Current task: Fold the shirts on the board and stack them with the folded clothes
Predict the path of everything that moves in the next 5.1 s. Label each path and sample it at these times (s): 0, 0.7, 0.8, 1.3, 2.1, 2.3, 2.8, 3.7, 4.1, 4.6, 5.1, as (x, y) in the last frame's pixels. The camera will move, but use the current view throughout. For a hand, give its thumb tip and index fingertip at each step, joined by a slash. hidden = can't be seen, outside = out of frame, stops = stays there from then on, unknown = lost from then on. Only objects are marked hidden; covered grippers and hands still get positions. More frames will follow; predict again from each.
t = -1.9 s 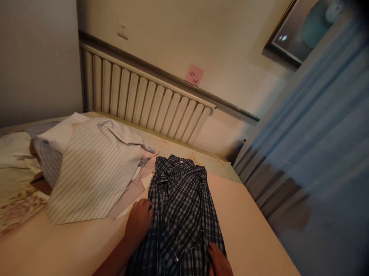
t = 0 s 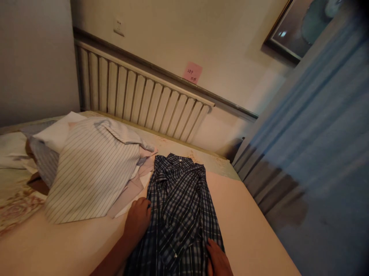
dark blue plaid shirt: (178, 214) (178, 214) (178, 214) (178, 214) (178, 214) (180, 222) (183, 222) (183, 222) (186, 224) (186, 225) (184, 222)
left hand: (149, 208)/(151, 207) (146, 218)/(149, 211) stops
right hand: (214, 259)/(206, 246) (212, 260)/(205, 246) (211, 260)/(205, 246) (205, 260)/(201, 251) (211, 260)/(210, 253) (204, 256)/(205, 249) (246, 246)/(242, 249) (257, 263)/(252, 258) (236, 253)/(229, 244) (214, 250)/(207, 241) (189, 244)/(182, 241)

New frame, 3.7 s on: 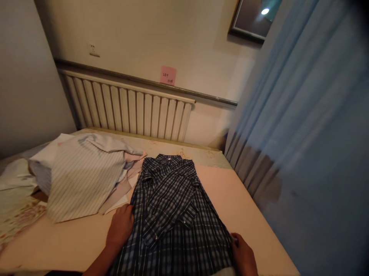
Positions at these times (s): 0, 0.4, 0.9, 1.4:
right hand: (233, 240)/(230, 236) (210, 232)/(206, 226) (189, 232)/(183, 225) (169, 229)/(162, 228)

